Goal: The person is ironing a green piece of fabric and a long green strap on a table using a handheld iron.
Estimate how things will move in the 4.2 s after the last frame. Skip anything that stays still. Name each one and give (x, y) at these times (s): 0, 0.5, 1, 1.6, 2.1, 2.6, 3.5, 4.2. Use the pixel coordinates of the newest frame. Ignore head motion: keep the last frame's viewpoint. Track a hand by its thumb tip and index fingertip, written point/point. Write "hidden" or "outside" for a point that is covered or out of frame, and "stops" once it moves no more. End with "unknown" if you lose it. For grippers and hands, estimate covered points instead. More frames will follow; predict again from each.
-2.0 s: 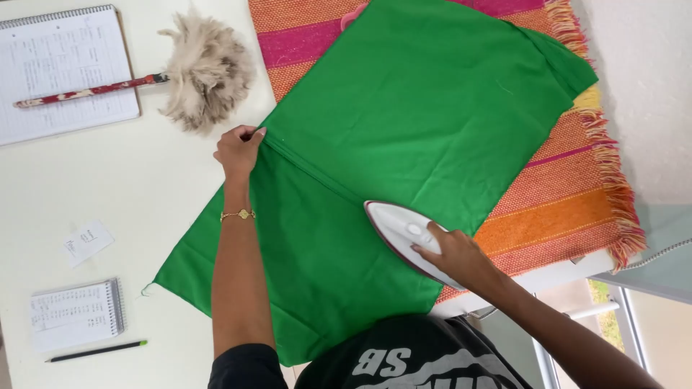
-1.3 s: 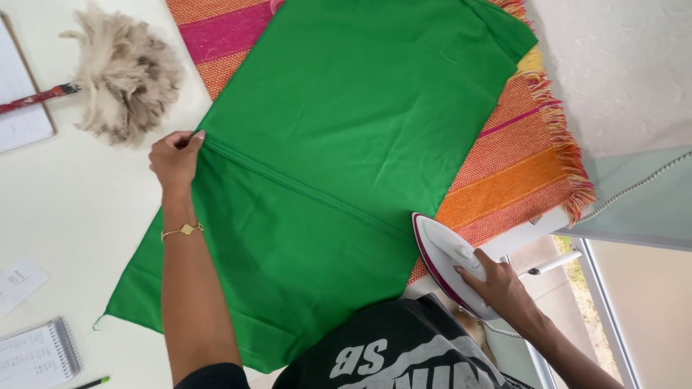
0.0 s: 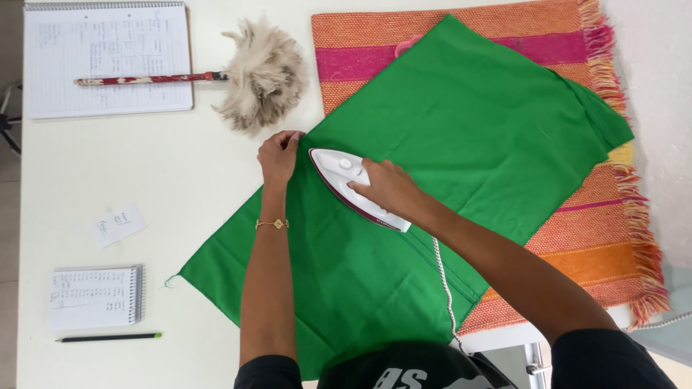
white and magenta iron: (357, 189) (339, 167) (357, 191) (461, 302) (559, 302) (663, 224) (644, 258) (644, 258)
large green fabric piece: (405, 197) (409, 197) (406, 197) (397, 200) (392, 194) (411, 196) (459, 230) (452, 230)
left hand: (297, 136)/(302, 136) (277, 139)/(280, 133) (294, 134)/(289, 138) (309, 144)/(295, 145) (303, 142)/(295, 144) (315, 143)/(311, 148) (471, 288)/(469, 283) (451, 322)/(460, 309)
right hand: (351, 186)/(364, 173) (329, 161)/(343, 155) (349, 186)/(362, 175) (464, 315)/(477, 295) (576, 308)/(582, 301) (646, 247)/(660, 243) (493, 290)/(471, 287) (461, 269)/(458, 268)

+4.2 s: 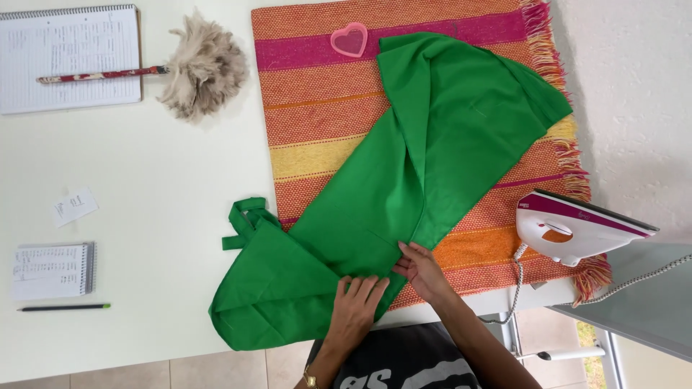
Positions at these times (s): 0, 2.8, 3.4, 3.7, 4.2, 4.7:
white and magenta iron: (576, 227) (576, 227) (577, 231) (605, 215) (415, 307) (369, 240)
large green fabric piece: (384, 205) (274, 216) (303, 207) (303, 207) (303, 207) (314, 168)
left hand: (375, 292)/(386, 279) (17, 298)/(29, 284) (394, 338)/(403, 303) (370, 293)/(382, 271) (338, 105)/(323, 88) (340, 89)/(339, 87)
right hand: (400, 245)/(398, 245) (467, 287)/(457, 286) (544, 250)/(570, 246) (584, 244)/(598, 249) (414, 316)/(438, 305) (360, 240)/(378, 236)

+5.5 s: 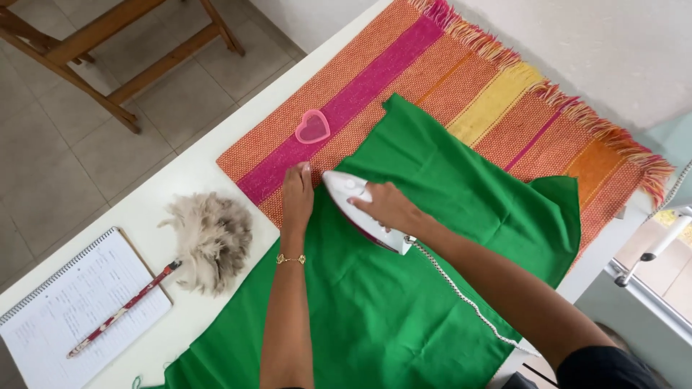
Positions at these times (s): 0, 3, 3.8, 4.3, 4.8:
white and magenta iron: (365, 211) hidden (661, 106) stops
large green fabric piece: (384, 270) (388, 315) (289, 325) (354, 222) (413, 222)
left hand: (306, 164)/(310, 166) outside outside unknown
right hand: (352, 201)/(366, 205) (498, 350)/(478, 356) outside outside (468, 41)/(473, 43)

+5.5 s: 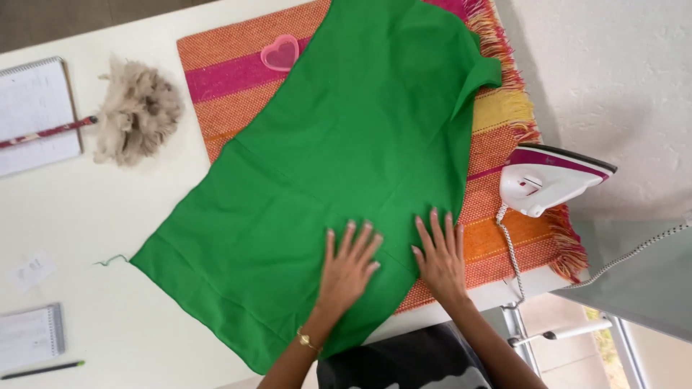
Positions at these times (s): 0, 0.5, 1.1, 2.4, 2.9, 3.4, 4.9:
white and magenta iron: (548, 178) (548, 178) (429, 264) (271, 172) (283, 172) (362, 245) (544, 202)
left hand: (379, 263)/(381, 236) (421, 305)/(421, 267) (248, 158)/(226, 138) (220, 119)/(227, 130) (220, 117)/(227, 137) (249, 129)/(236, 134) (414, 286)/(406, 262)
right hand: (412, 246)/(415, 219) (501, 205)/(529, 199) (430, 272)/(444, 266) (266, 171)/(292, 164) (280, 163)/(305, 159) (363, 240)/(386, 227) (510, 218)/(516, 212)

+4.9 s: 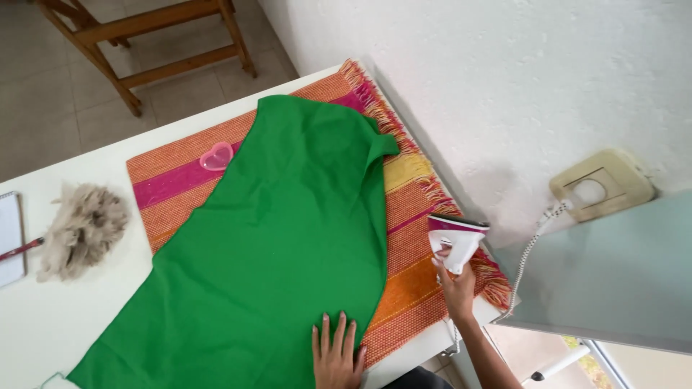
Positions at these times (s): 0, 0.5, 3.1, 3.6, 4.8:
large green fabric piece: (270, 259) (273, 254) outside hidden hidden
left hand: (367, 346)/(354, 322) (346, 320)/(347, 313) unknown
right hand: (435, 261)/(440, 255) (400, 220)/(406, 207) unknown

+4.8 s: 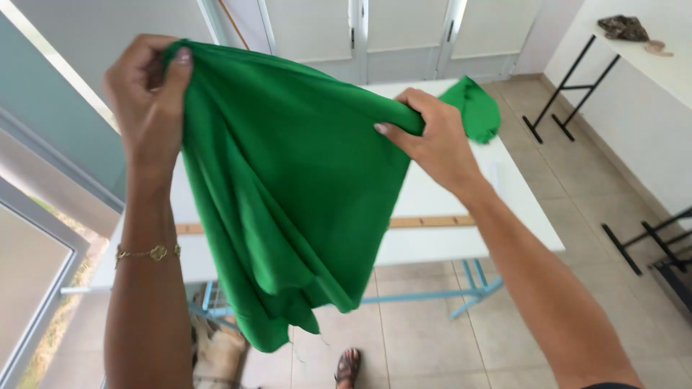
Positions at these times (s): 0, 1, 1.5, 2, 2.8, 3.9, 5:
right hand: (380, 125)/(397, 124) (374, 261)/(361, 263) outside outside unknown

